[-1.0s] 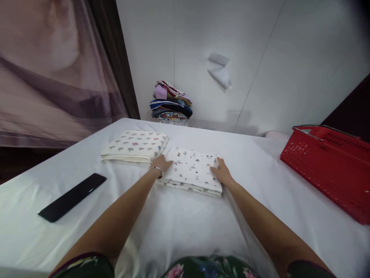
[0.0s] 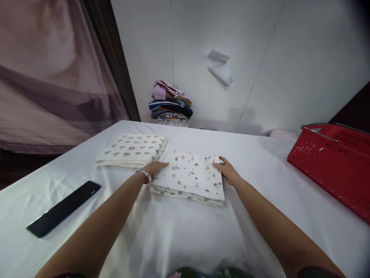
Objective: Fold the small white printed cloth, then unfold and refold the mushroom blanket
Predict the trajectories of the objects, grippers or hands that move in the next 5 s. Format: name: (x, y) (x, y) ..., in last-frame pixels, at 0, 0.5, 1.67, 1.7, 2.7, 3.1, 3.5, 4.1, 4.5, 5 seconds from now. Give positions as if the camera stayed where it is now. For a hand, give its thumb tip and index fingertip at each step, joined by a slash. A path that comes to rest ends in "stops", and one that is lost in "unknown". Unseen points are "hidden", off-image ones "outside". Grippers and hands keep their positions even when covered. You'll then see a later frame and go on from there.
small white printed cloth: (190, 175) (201, 174) (203, 176) stops
right hand: (213, 164)/(217, 157) (221, 160)/(228, 151) (180, 198)/(176, 190) (180, 197)/(176, 190) (181, 192)/(172, 188) (179, 192)/(172, 187) (180, 190)/(176, 187) (184, 187)/(182, 186) (182, 191)/(179, 190) (182, 193)/(177, 191)

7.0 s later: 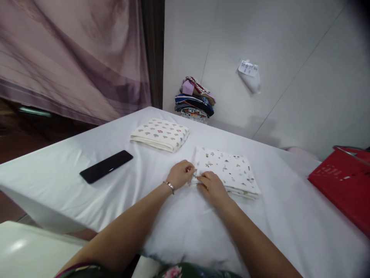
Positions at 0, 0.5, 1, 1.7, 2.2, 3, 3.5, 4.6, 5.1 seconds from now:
small white printed cloth: (224, 170) (224, 168) (225, 167) (223, 168) (222, 168) (220, 167) (222, 169) (219, 170) (218, 162)
left hand: (192, 170)/(193, 172) (195, 175)/(193, 177) (204, 176)/(201, 176) (204, 179)/(203, 181) (204, 180)/(204, 179) (204, 179)/(201, 183) (203, 177)/(200, 184) (206, 152)/(199, 155) (206, 144)/(201, 140)
right hand: (199, 185)/(196, 181) (204, 184)/(200, 182) (258, 191)/(251, 188) (245, 191)/(240, 188) (252, 196)/(245, 188) (243, 157)/(245, 152) (235, 160)/(238, 155) (238, 163)/(241, 158) (239, 163)/(244, 156)

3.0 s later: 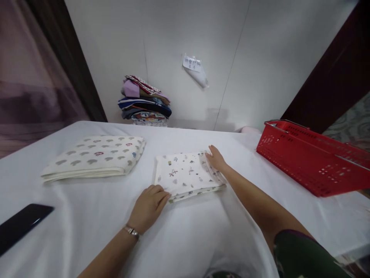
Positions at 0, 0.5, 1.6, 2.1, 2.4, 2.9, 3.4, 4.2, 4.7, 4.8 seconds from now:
small white printed cloth: (186, 173) (189, 173) (187, 174) (185, 167) (181, 165) (184, 163) (185, 164) (187, 164) stops
left hand: (169, 196)/(168, 201) (167, 194)/(166, 202) (168, 161)/(162, 166) (166, 153)/(160, 149) (162, 159)/(151, 155) (190, 177)/(191, 170) (213, 178)/(210, 176) (207, 171)/(206, 175) stops
right hand: (206, 154)/(207, 147) (200, 158)/(203, 152) (204, 160)/(206, 154) (204, 160)/(208, 151) (204, 159)/(206, 153) (217, 172)/(212, 169) (216, 178)/(212, 175) (213, 179)/(215, 181) (210, 180)/(211, 180) (209, 180)/(211, 181)

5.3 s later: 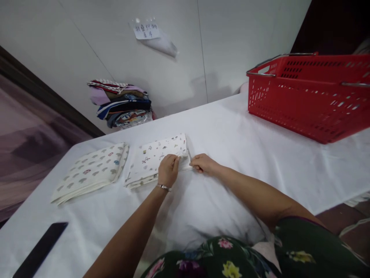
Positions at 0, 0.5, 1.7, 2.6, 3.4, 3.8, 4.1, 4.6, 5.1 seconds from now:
left hand: (179, 159)/(181, 161) (189, 169)/(187, 166) (184, 163)/(183, 160) (185, 165)/(184, 161) (185, 166)/(184, 159) (180, 163)/(179, 156) stops

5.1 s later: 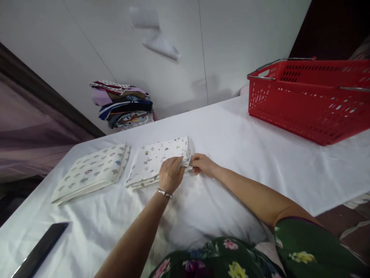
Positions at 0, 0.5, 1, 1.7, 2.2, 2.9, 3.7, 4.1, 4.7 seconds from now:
left hand: (181, 166)/(183, 158) (183, 169)/(187, 161) (181, 174)/(182, 163) (148, 186)/(149, 175) (130, 192)/(132, 182) (131, 190)/(131, 185) (131, 194)/(132, 184) (131, 195)/(132, 185) (141, 180)/(138, 171)
right hand: (191, 165)/(192, 162) (187, 159)/(192, 160) (188, 164)/(193, 162) (189, 166)/(194, 162) (189, 167)/(193, 160) (190, 168)/(193, 158) (186, 170)/(193, 157) (188, 171)/(194, 158) (182, 168)/(181, 154)

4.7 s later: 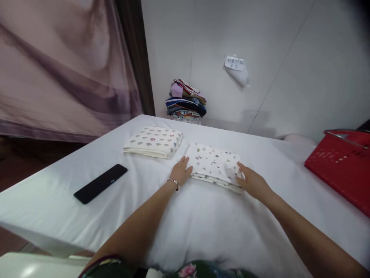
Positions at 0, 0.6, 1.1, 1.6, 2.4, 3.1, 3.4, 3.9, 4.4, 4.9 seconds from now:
small white printed cloth: (214, 165) (213, 164) (211, 166) (205, 164) (209, 167) (208, 168) (208, 168) (210, 166) (210, 166) (214, 166)
left hand: (191, 167)/(188, 159) (189, 168)/(189, 159) (183, 161)/(183, 157) (184, 165)/(183, 156) (189, 168)/(183, 157) (188, 167)/(186, 165) (190, 166)/(186, 169) (188, 167)/(184, 171) (189, 167)/(184, 170) (196, 173)/(195, 169)
right hand: (235, 178)/(235, 165) (223, 162)/(229, 156) (207, 150)/(207, 148) unknown

